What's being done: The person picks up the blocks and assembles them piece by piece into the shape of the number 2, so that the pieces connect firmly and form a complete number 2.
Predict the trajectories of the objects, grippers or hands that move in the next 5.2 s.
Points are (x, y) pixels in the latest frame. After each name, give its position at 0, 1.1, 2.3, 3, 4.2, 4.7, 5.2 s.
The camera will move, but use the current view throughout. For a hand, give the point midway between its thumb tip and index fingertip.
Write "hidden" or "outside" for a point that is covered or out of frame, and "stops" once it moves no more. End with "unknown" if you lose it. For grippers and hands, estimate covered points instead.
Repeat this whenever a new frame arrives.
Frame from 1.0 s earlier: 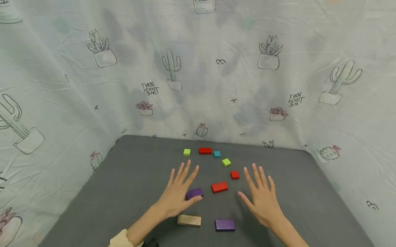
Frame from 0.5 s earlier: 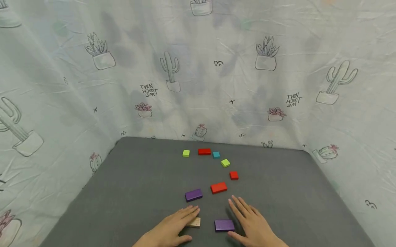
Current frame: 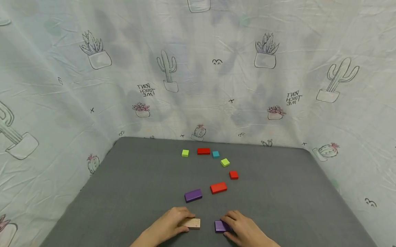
natural wood rectangular block: (191, 223) (186, 220) (186, 221) stops
purple rectangular block: (223, 226) (229, 220) (214, 216) (209, 219) (201, 219) stops
left hand: (190, 227) (184, 225) (184, 226) (184, 226) (184, 226) (184, 226) (184, 206)
right hand: (220, 233) (226, 226) (211, 222) (206, 225) (190, 227) stops

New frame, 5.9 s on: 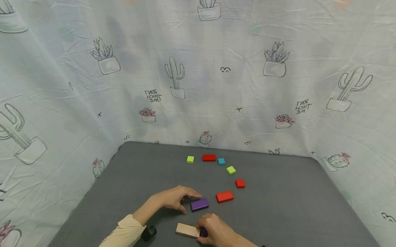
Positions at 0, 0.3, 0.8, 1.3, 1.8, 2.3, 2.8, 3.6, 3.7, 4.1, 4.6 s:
purple rectangular block: (199, 204) (200, 205) (203, 202) (198, 199) (191, 206) (189, 213) (191, 216) (191, 218) stops
left hand: (192, 208) (199, 208) (202, 205) (198, 203) (190, 211) (188, 217) (189, 220) (190, 217) (191, 223) (188, 230) (188, 230)

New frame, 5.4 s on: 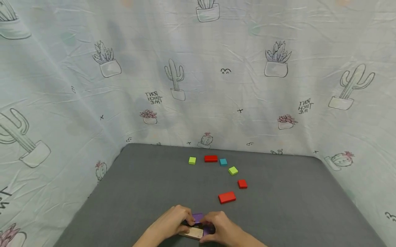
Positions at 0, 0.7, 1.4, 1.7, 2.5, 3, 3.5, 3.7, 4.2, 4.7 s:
red rectangular block: (227, 198) (227, 198) (223, 195) (218, 194) (212, 204) (213, 207) (211, 208) stops
right hand: (198, 234) (227, 187) (219, 199) (214, 199) (207, 210) (208, 212) (206, 213) (204, 213) (204, 214) (209, 199)

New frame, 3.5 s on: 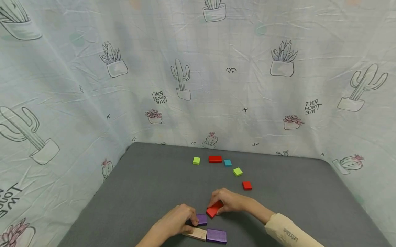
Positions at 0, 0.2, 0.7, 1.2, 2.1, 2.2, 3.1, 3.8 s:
small red square block: (247, 185) (247, 185) (247, 185) (247, 185) (247, 185) (247, 185) (244, 186) (226, 188)
right hand: (210, 214) (208, 214) (208, 215) (213, 200) (237, 179) (239, 178) (243, 189) (224, 192)

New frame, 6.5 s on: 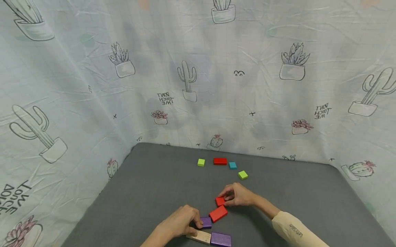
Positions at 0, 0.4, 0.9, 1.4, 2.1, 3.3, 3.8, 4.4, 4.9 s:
small lime green square block: (243, 175) (243, 175) (243, 175) (243, 175) (241, 175) (235, 183) (226, 191) (224, 193) (223, 192)
right hand: (219, 203) (224, 204) (226, 205) (229, 189) (236, 177) (232, 187) (225, 193) (223, 194) (227, 193)

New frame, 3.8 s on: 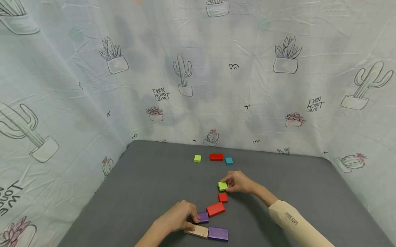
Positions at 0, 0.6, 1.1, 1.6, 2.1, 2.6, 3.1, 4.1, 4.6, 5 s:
right hand: (222, 188) (219, 189) (223, 188) (220, 203) (223, 174) (219, 171) (220, 189) (222, 199) (226, 203) (224, 204)

